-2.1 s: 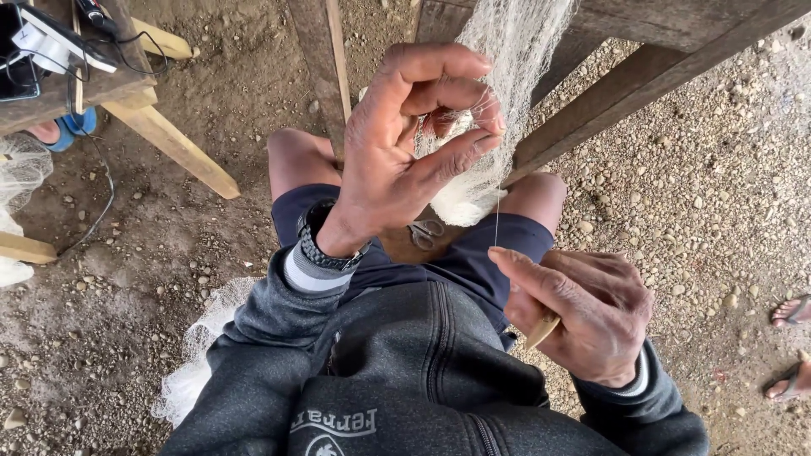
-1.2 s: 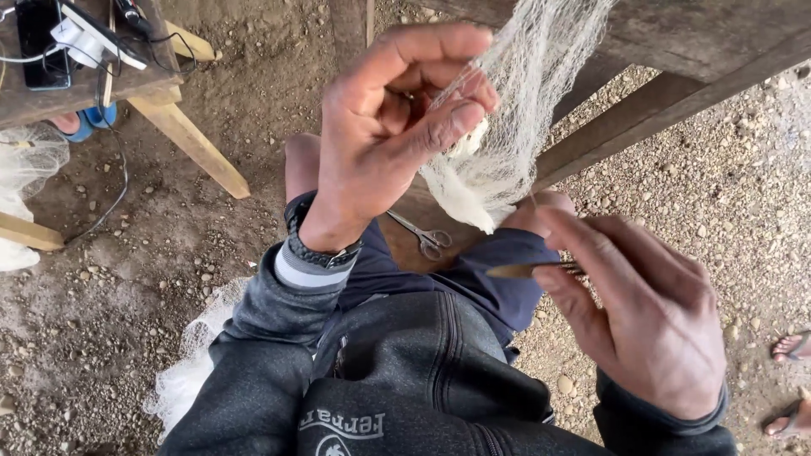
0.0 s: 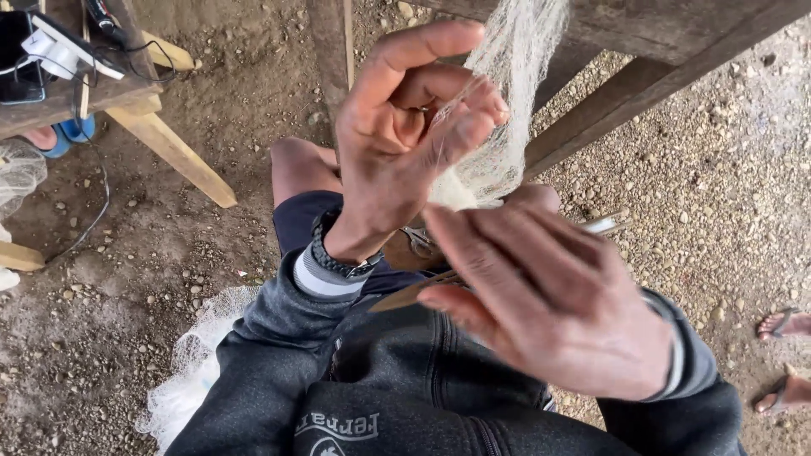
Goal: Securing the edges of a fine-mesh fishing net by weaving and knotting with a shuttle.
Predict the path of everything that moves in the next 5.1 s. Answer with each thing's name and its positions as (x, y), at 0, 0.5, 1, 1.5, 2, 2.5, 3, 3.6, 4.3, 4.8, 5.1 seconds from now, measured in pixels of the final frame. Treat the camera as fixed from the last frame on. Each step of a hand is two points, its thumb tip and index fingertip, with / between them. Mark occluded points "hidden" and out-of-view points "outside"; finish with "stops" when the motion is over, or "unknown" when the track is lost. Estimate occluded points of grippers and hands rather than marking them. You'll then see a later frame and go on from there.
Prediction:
white fine-mesh fishing net: (507, 101) (492, 97) (498, 80) (514, 70) (512, 75) (520, 83) (500, 86) (498, 57) (498, 69) (495, 63) (487, 57)
wooden netting shuttle: (469, 272) (586, 90) (566, 100) (522, 152) (557, 235) (581, 294) (483, 252) (470, 204) (431, 223) (429, 218) (469, 228)
left hand: (485, 133)/(467, 37) (473, 108)/(459, 12) (485, 123)/(471, 23) (506, 116)/(490, 37) (503, 120)/(496, 51) (513, 125)/(511, 59) (462, 67)/(472, 33) (442, 11)/(438, 32) (433, 18)/(436, 40) (423, 11)/(433, 29) (421, 23)/(434, 30)
right hand: (424, 290)/(443, 208) (583, 82)/(606, 59) (567, 102)/(574, 61) (517, 109)/(492, 110) (802, 143)/(752, 131) (540, 245)/(528, 231) (452, 226)/(439, 187) (442, 195)/(426, 160) (418, 226)/(398, 168) (408, 224)/(397, 164) (432, 229)/(430, 171)

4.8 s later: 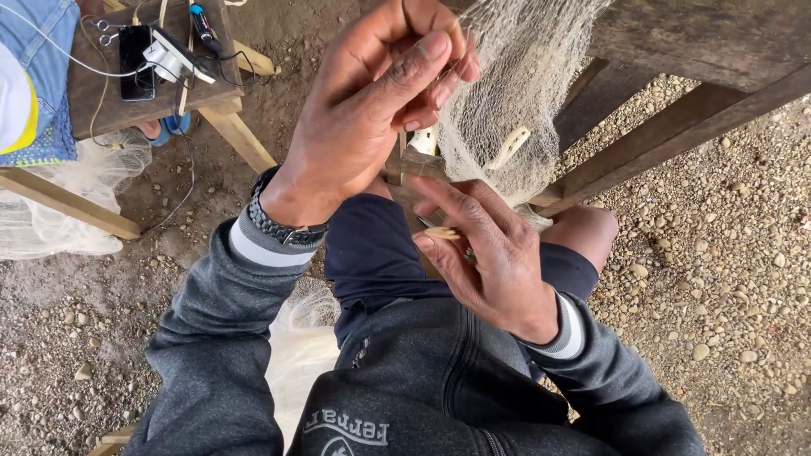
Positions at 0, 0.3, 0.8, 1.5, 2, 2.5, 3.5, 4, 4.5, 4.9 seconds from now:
white fine-mesh fishing net: (509, 95) (503, 89) (486, 90) (480, 94) (486, 97) (511, 93) (478, 111) (485, 81) (493, 94) (523, 101)
wooden netting shuttle: (446, 234) (486, 249) (487, 262) (496, 270) (506, 266) (486, 270) (615, 71) (541, 102) (490, 382) (611, 192)
left hand: (440, 48)/(454, 62) (439, 58)/(455, 62) (439, 77)/(454, 57) (446, 80)/(433, 62) (440, 85)/(440, 46) (501, 150)/(481, 86) (456, 99)/(478, 76) (465, 98)/(488, 84) (448, 87)/(459, 65) (503, 123)/(491, 82)
right hand: (425, 238)/(421, 181) (449, 246)/(453, 189) (452, 241)/(443, 201) (457, 244)/(452, 199) (476, 240)/(468, 198) (453, 289)/(460, 221) (622, 62)/(634, 35) (471, 124)/(471, 104) (494, 341)/(465, 334) (633, 157)/(593, 124)

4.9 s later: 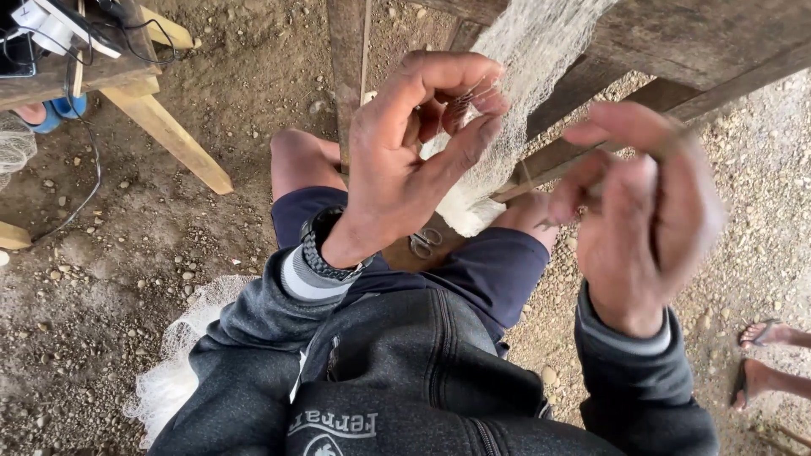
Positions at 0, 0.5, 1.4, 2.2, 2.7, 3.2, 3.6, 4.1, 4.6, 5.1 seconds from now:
white fine-mesh fishing net: (520, 95) (521, 96) (522, 91) (527, 99) (550, 121) (549, 121) (545, 119) (544, 112) stops
wooden netting shuttle: (608, 190) (557, 220) (396, 218) hidden hidden hidden hidden hidden hidden hidden
left hand: (496, 118)/(486, 73) (500, 131)/(500, 95) (445, 65)/(439, 44) (481, 88)/(463, 67) (478, 70)/(459, 63) (474, 70)/(462, 66) (467, 59)/(455, 58) (478, 62)/(466, 63) (487, 84)/(463, 58) (488, 76)/(470, 62)
right hand: (631, 155)/(590, 121) (521, 186)/(507, 183) (399, 311)/(366, 311) (574, 127)/(579, 128) (639, 151)/(634, 142) (643, 153)/(633, 146) (636, 155)/(626, 155) (620, 156)/(613, 161) (607, 160)/(602, 162) (604, 159)/(596, 160)

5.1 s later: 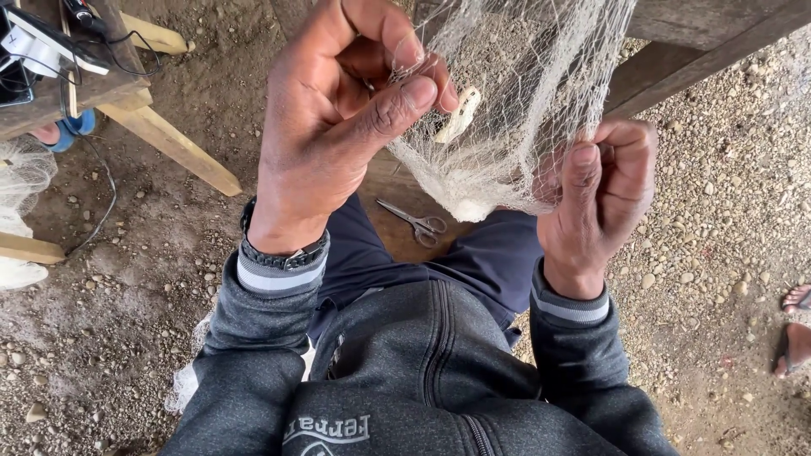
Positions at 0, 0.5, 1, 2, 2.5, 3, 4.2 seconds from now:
left hand: (428, 82)/(409, 66) (434, 94)/(418, 76) (448, 106)/(421, 75) (437, 95)/(424, 76) (436, 93)/(424, 78) (438, 94)/(426, 77) (419, 87)/(417, 80)

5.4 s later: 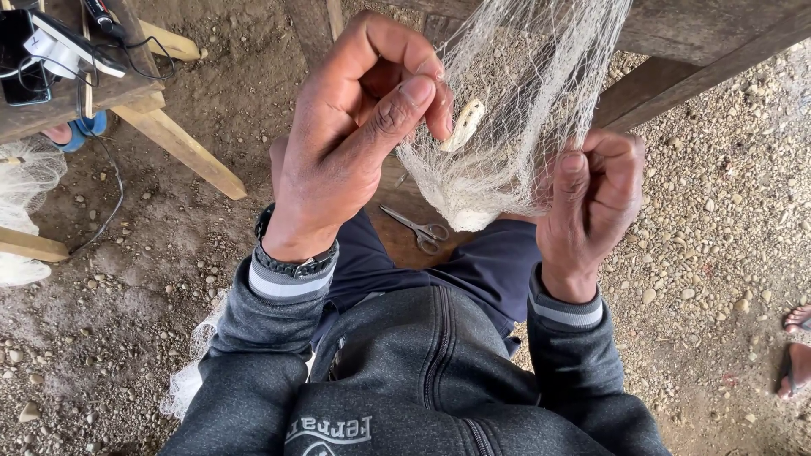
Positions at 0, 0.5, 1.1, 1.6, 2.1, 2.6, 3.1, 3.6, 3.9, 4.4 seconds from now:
white fine-mesh fishing net: (513, 108) (512, 109) (503, 107) (484, 105) (458, 101) (520, 108) (520, 116) (504, 127) (494, 129) (487, 112)
left hand: (423, 85)/(432, 81) (441, 72)/(427, 64) (453, 63)/(428, 61) (411, 28)/(413, 31) (455, 39)/(428, 66) (418, 32)/(428, 54) (406, 22)/(420, 28) (400, 17)/(421, 13) (400, 21)/(426, 16) (399, 30)/(409, 54)
right hand: (581, 156)/(575, 158) (584, 155)/(588, 162) (589, 147)/(607, 145) (566, 87)/(564, 70) (500, 107)/(495, 73) (623, 132)/(648, 109) (646, 137)/(687, 104) (630, 139)/(615, 139) (614, 133)/(599, 137) (595, 129)/(586, 133)

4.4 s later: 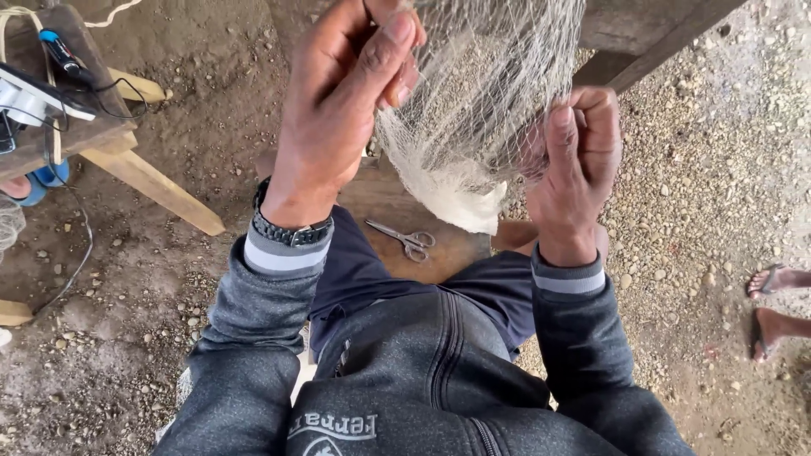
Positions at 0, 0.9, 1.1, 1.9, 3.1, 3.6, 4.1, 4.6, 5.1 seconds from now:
white fine-mesh fishing net: (475, 101) (457, 141) (435, 151) (504, 121) hidden hidden (506, 168) (485, 112) (491, 126)
left hand: (402, 29)/(409, 51) (411, 62)/(422, 21) (419, 58)/(437, 36) (518, 67)/(518, 36) (595, 55)/(642, 29) unknown
right hand: (566, 110)/(559, 116) (546, 119)/(546, 110) (537, 132)/(533, 125) (525, 179)/(516, 184) (573, 201)/(568, 212) (507, 204)/(502, 215) (389, 231)/(389, 216) (362, 202)/(366, 203) (407, 218)/(399, 199)

